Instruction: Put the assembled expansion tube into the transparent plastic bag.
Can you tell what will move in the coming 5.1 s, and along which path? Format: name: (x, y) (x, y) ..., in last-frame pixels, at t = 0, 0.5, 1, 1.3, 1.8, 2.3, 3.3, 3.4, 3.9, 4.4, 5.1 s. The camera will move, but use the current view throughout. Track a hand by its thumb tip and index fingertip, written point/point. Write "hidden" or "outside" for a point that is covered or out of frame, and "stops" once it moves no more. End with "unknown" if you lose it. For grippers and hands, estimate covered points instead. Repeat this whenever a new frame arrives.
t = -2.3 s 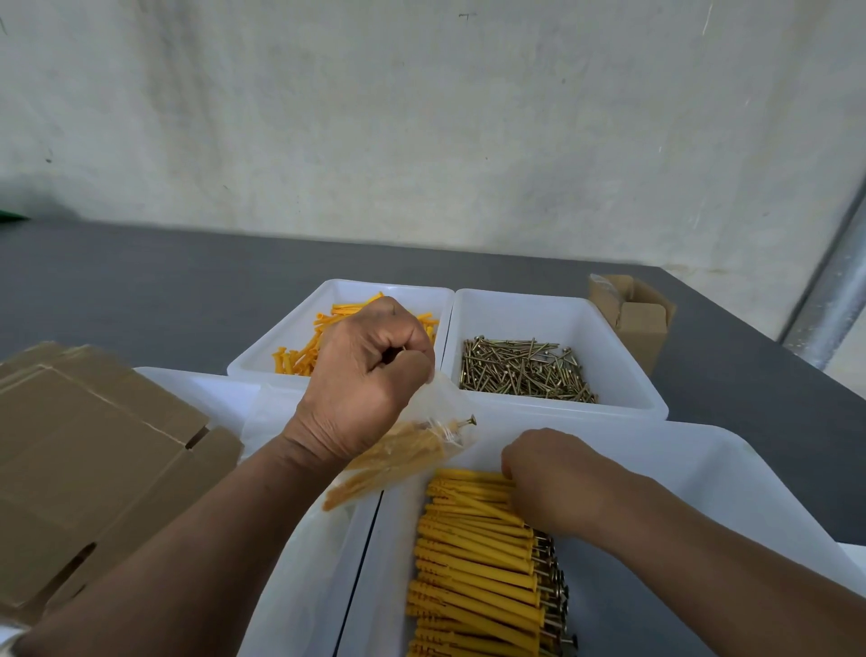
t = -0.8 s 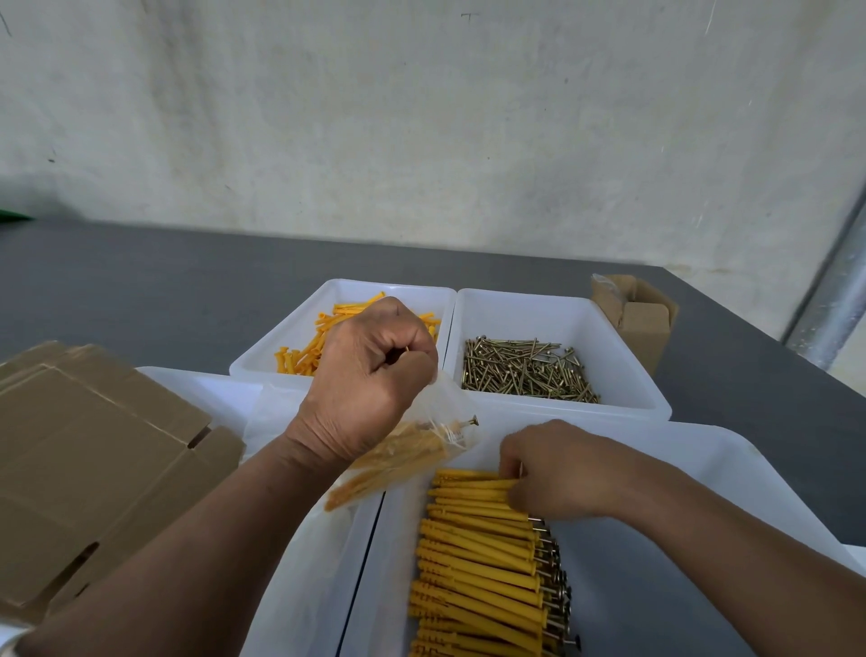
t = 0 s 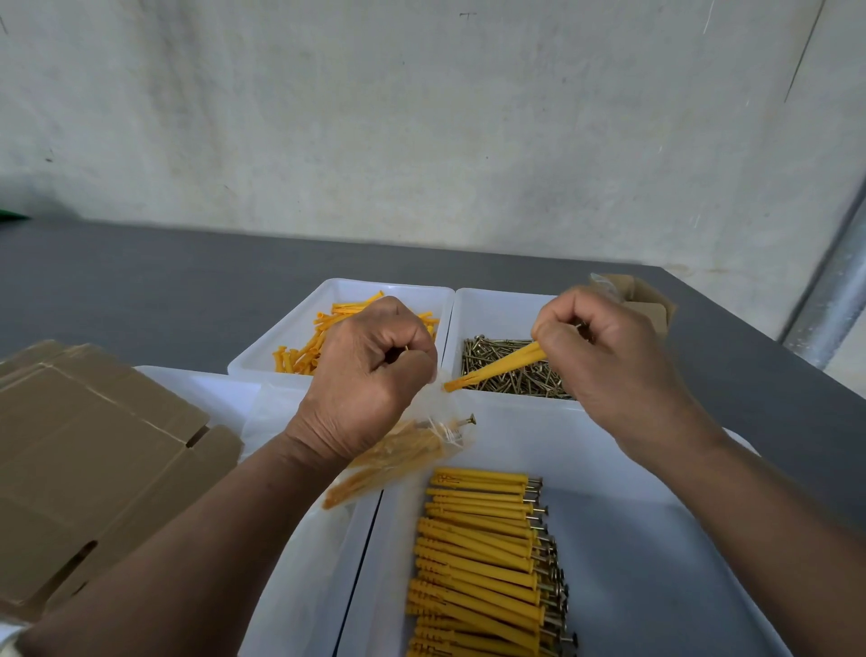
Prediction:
small bunch of yellow expansion tubes with screws: (507, 363) (419, 427) hidden hidden hidden hidden hidden hidden hidden hidden hidden
small bunch of yellow expansion tubes with screws: hidden hidden hidden hidden hidden hidden (473, 540) (473, 540) (476, 537) (474, 518) (499, 379)
right hand: (539, 325)/(536, 342) (448, 384)/(437, 393) (473, 353)/(437, 364) (503, 429)/(486, 435) (524, 482)/(509, 479) (514, 475)/(499, 465) (476, 541)/(509, 542) (474, 555)/(504, 543) (495, 552)/(498, 532) (481, 523)/(460, 498) (527, 355)/(510, 369)

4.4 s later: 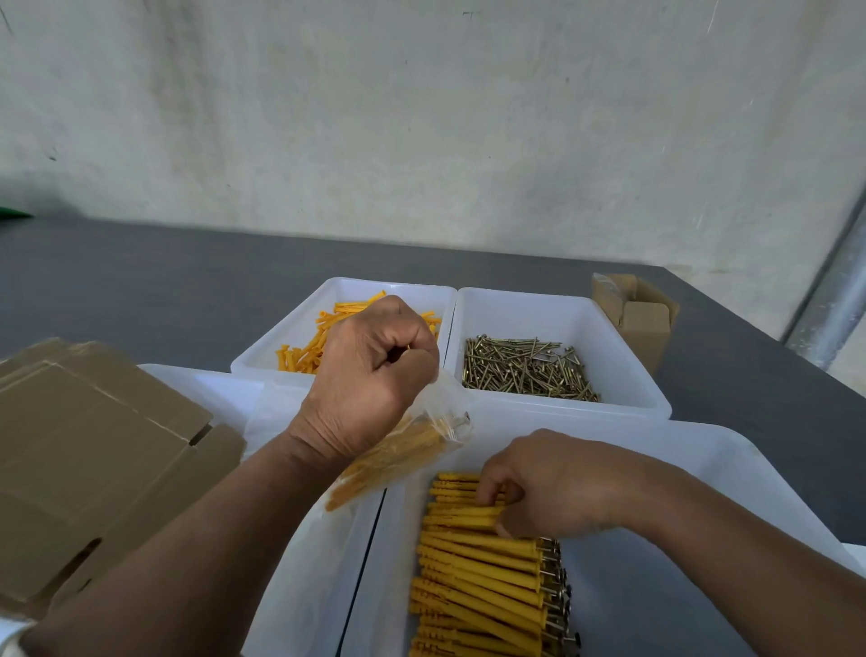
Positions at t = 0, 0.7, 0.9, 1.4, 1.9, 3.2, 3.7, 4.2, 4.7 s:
small bunch of yellow expansion tubes with screws: (478, 517) (504, 379) (465, 399) (424, 427) hidden hidden hidden hidden hidden
small bunch of yellow expansion tubes with screws: hidden hidden hidden hidden hidden (478, 542) (483, 512) (528, 365) (431, 417)
right hand: (484, 522)/(463, 497) (532, 355)/(514, 368) (485, 374)/(477, 383) (440, 395)/(441, 382) (492, 377)/(471, 400) (508, 583)/(529, 561) (502, 503)/(493, 497) (565, 331)/(570, 338) (457, 389)/(455, 393)

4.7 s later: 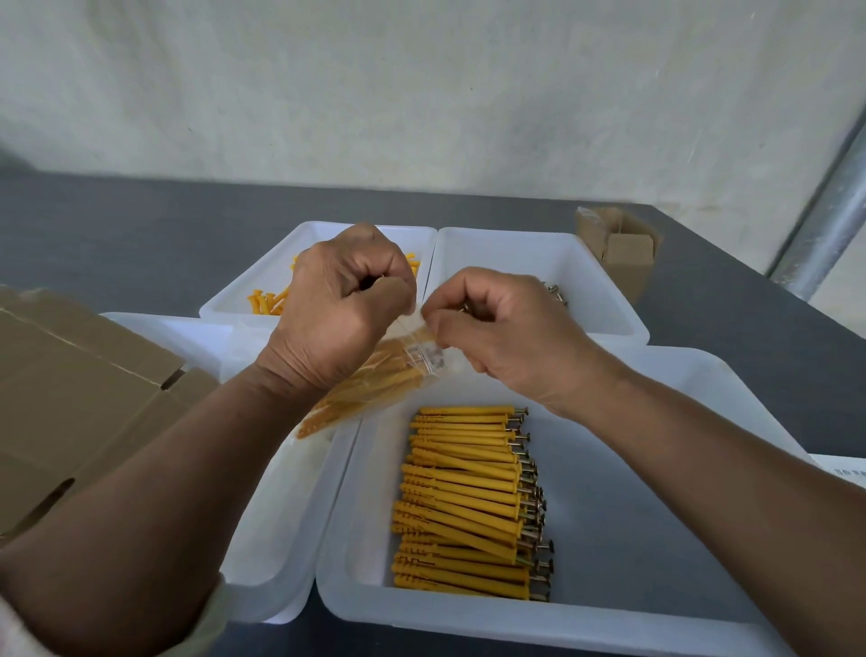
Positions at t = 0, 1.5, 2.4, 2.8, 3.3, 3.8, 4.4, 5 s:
small bunch of yellow expansion tubes with screws: hidden (460, 462) (469, 463) (455, 432) (495, 323) (453, 307) (398, 352) hidden
right hand: (429, 318)/(426, 321) (473, 465)/(486, 456) (514, 471)/(496, 462) (463, 433)/(456, 425) (513, 276)/(509, 295) (477, 265)/(474, 283) (404, 338)/(408, 328) (486, 365)/(465, 383)

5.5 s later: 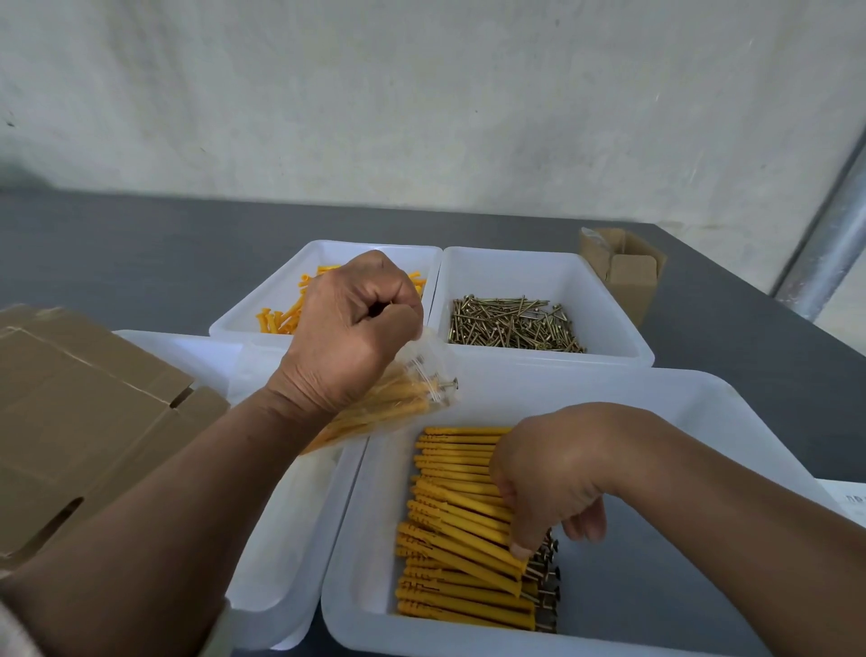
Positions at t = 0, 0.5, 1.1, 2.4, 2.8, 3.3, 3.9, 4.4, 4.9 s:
clear plastic bag of yellow expansion tubes: (383, 397) (383, 397) (383, 395) (385, 396) (382, 396) (381, 398) (385, 395) (447, 359) (503, 416)
small bunch of yellow expansion tubes with screws: (468, 504) (469, 505) (470, 513) (454, 341) (409, 367) hidden hidden hidden hidden
left hand: (407, 317)/(420, 332) (407, 318)/(420, 333) (407, 315)/(420, 332) (407, 317)/(420, 330) (404, 314)/(420, 328) (405, 317)/(421, 330) (411, 313)/(431, 324) (421, 308)/(432, 261) (471, 402)/(477, 338)
right hand: (513, 552)/(534, 516) (510, 545)/(522, 519) (516, 535)/(528, 520) (475, 310)/(469, 326) (440, 343)/(411, 342) (426, 350)/(399, 351) (390, 401)/(402, 344) (476, 296)/(467, 316) (496, 361)/(480, 368)

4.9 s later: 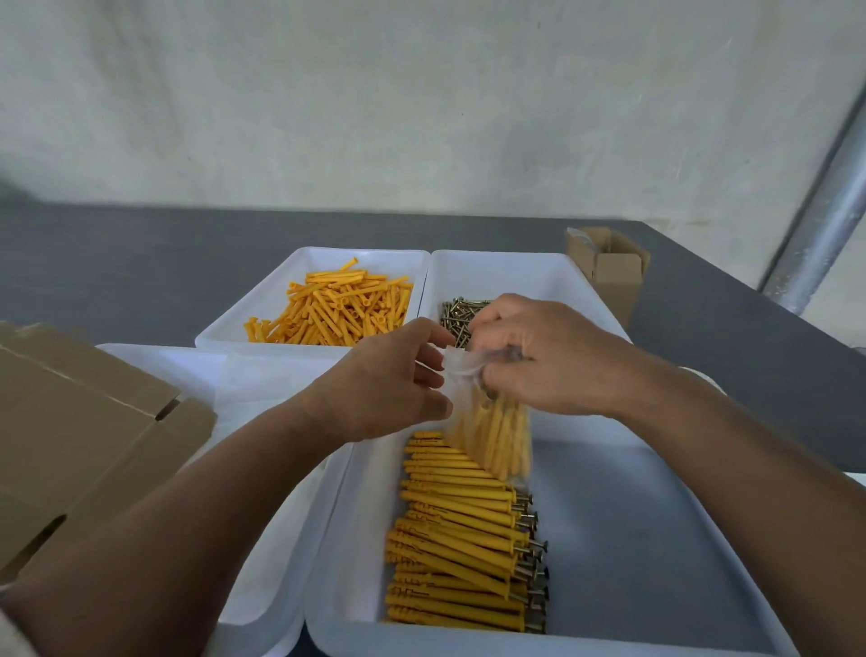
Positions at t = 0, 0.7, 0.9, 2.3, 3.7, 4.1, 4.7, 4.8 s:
clear plastic bag of yellow expansion tubes: (487, 417) (495, 397) (498, 382) (479, 387) hidden hidden (714, 438) (707, 437)
left hand: (456, 405)/(461, 341) (494, 410)/(505, 369) (487, 390)/(501, 358) (439, 388)/(447, 336) (457, 367)/(452, 339) (456, 369)/(453, 340) (431, 340)/(424, 317) (409, 332)/(399, 312)
right hand: (479, 363)/(463, 370) (483, 315)/(455, 280) (473, 303)/(482, 244) (471, 342)/(481, 341) unknown

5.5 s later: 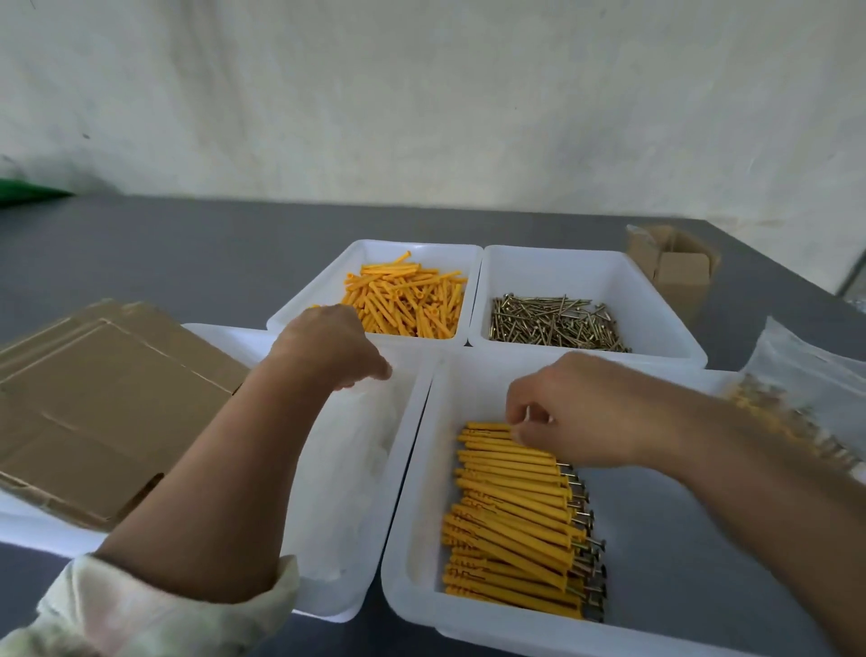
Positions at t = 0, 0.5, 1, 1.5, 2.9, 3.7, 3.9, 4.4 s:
empty clear plastic bag: (345, 440) (342, 430) (366, 362) (491, 298) (489, 335) (483, 348) (472, 350) (485, 365)
left hand: (381, 366)/(354, 362) (315, 364)/(316, 369) (376, 276)/(397, 260) (487, 314)/(532, 267) (435, 325)/(455, 314) (416, 326)/(436, 314) (408, 320)/(426, 305) (431, 317)/(450, 308)
right hand: (505, 422)/(505, 423) (496, 453)/(497, 461) (484, 398)/(472, 398) (486, 332)/(493, 320) (537, 350)/(540, 311) (527, 352)/(556, 344) (504, 354)/(534, 353) (520, 335)/(495, 346)

